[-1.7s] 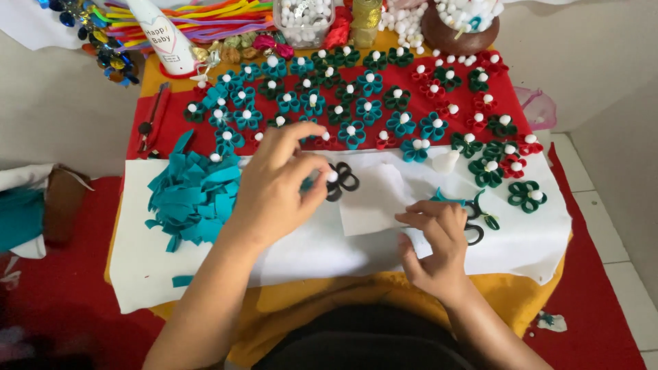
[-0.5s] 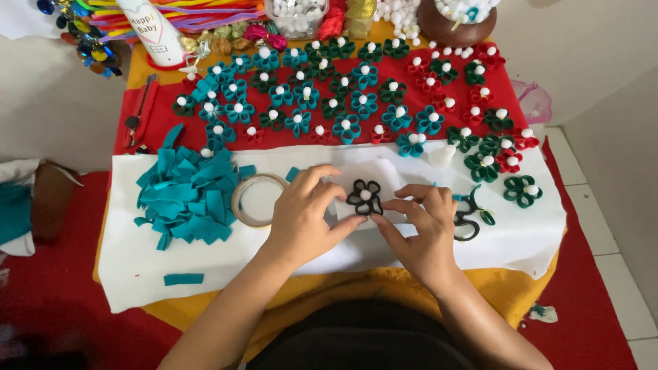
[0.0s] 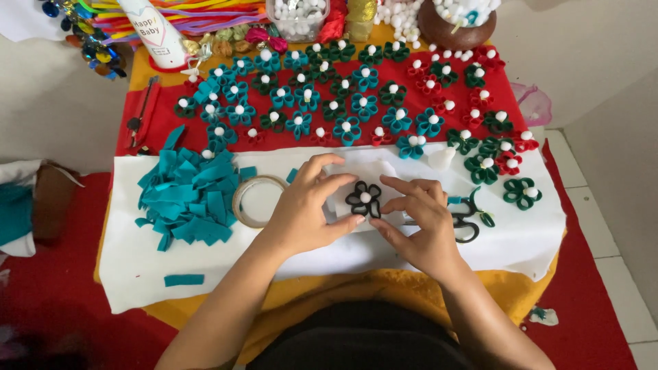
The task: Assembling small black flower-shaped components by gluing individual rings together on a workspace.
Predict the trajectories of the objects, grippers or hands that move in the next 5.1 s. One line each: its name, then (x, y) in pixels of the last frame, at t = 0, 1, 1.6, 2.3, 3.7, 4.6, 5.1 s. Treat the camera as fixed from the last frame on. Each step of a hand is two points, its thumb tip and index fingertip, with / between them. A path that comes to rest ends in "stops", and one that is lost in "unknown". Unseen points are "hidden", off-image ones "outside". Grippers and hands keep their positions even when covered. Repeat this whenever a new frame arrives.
left hand: (357, 219)/(353, 181) (353, 221)/(355, 184) (353, 218)/(353, 184) (353, 217)/(353, 184) (355, 218)/(355, 183) (360, 195)/(358, 194) (356, 191)/(353, 193)
right hand: (373, 217)/(382, 211) (375, 215)/(393, 204) (373, 217)/(390, 205) (372, 217)/(389, 205) (366, 224)/(383, 195) (422, 216)/(433, 210) (410, 223)/(415, 216)

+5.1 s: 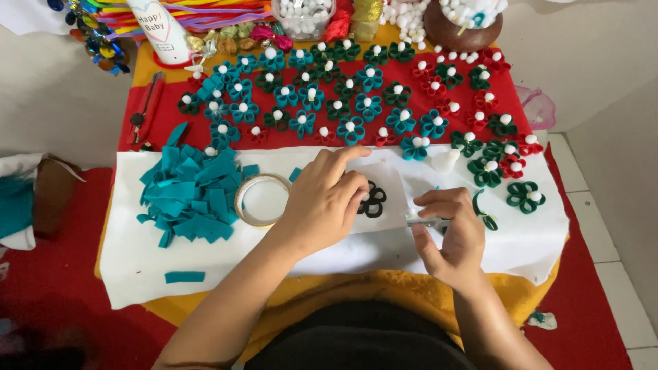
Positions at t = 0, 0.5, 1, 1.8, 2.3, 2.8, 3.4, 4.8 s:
black felt flower with white bead: (370, 199) (365, 192) (311, 153) (261, 139) (248, 136) (281, 152) (289, 157) (283, 158)
roll of tape: (263, 199) (263, 199) (263, 199) (266, 220) (294, 184) (255, 244) (259, 236) (267, 213)
flat teal felt scrap: (295, 174) (295, 174) (295, 174) (295, 174) (300, 176) (250, 231) stops
small curled teal felt piece: hidden hidden (309, 184) (309, 184) (310, 185) (261, 245) (256, 231) (256, 231)
left hand: (361, 188)/(358, 190) (351, 182)/(349, 185) (295, 138)/(291, 146) (246, 129)/(242, 134) (233, 126)/(228, 132) (267, 141)/(263, 146) (280, 148)/(275, 155) (229, 216)/(236, 213)
right hand: (415, 221)/(420, 215) (409, 242)/(407, 226) (337, 288)/(336, 284) (280, 265)/(279, 250) (278, 237)/(284, 213) (266, 289)/(275, 274) (275, 268)/(282, 260) (302, 276)/(294, 272)

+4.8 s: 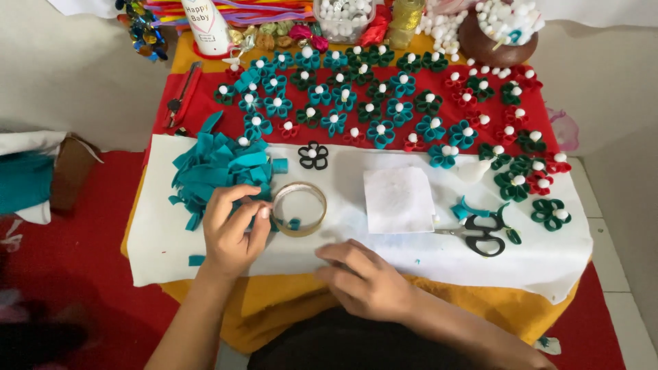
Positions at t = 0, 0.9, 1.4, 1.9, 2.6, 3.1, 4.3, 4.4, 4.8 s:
teal felt flower with white bead: (247, 81) (247, 81) (244, 71) (201, 64) (208, 79) (203, 74) hidden hidden hidden
left hand: (263, 207)/(268, 204) (221, 75)/(223, 81) (251, 76)/(234, 65) (196, 52)/(187, 78) (204, 71)/(190, 84) (196, 66)/(178, 77) (227, 92)/(220, 83) (229, 90)/(223, 81) (228, 88)/(226, 76)
right hand: (328, 273)/(321, 268) (575, 252)/(601, 263) (574, 245)/(584, 249) (561, 241)/(572, 245) (562, 238)/(571, 242) (559, 236)/(567, 240) stops

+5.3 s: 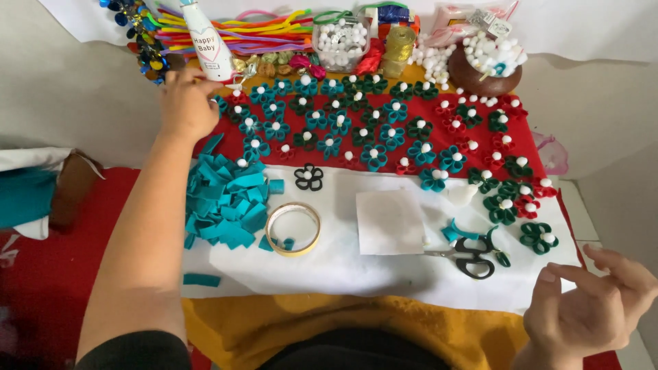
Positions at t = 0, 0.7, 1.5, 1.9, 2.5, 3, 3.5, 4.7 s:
left hand: (215, 105)/(221, 87) (207, 107)/(211, 105) (194, 106)/(186, 123) (374, 308)/(378, 305) (403, 338)/(409, 326) (399, 332)/(411, 307) (397, 336)/(395, 325) (398, 333)/(395, 318)
right hand: (554, 264)/(557, 270) (556, 266)/(557, 273) (573, 271)/(578, 277) (428, 319)/(427, 325) (418, 340)/(419, 332) (418, 342)/(422, 332) (418, 349)/(422, 338) (422, 348)/(426, 336)

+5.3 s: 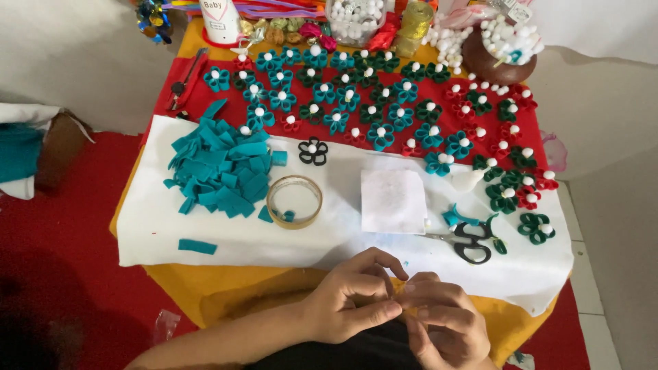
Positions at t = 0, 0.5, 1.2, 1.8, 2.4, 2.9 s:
red felt flower with white bead: (501, 149) (501, 149) (501, 149) (501, 149) (498, 141) (547, 124)
left hand: (398, 305)/(386, 314) (312, 218)/(320, 214) (246, 242)/(278, 222) (320, 225)/(332, 225) (364, 208)/(373, 208) (371, 211)/(378, 204)
right hand: (412, 319)/(420, 314) (409, 300)/(404, 306) (559, 223)/(564, 225) (499, 169)/(500, 150) (499, 147)/(492, 140) (546, 139)/(541, 134)

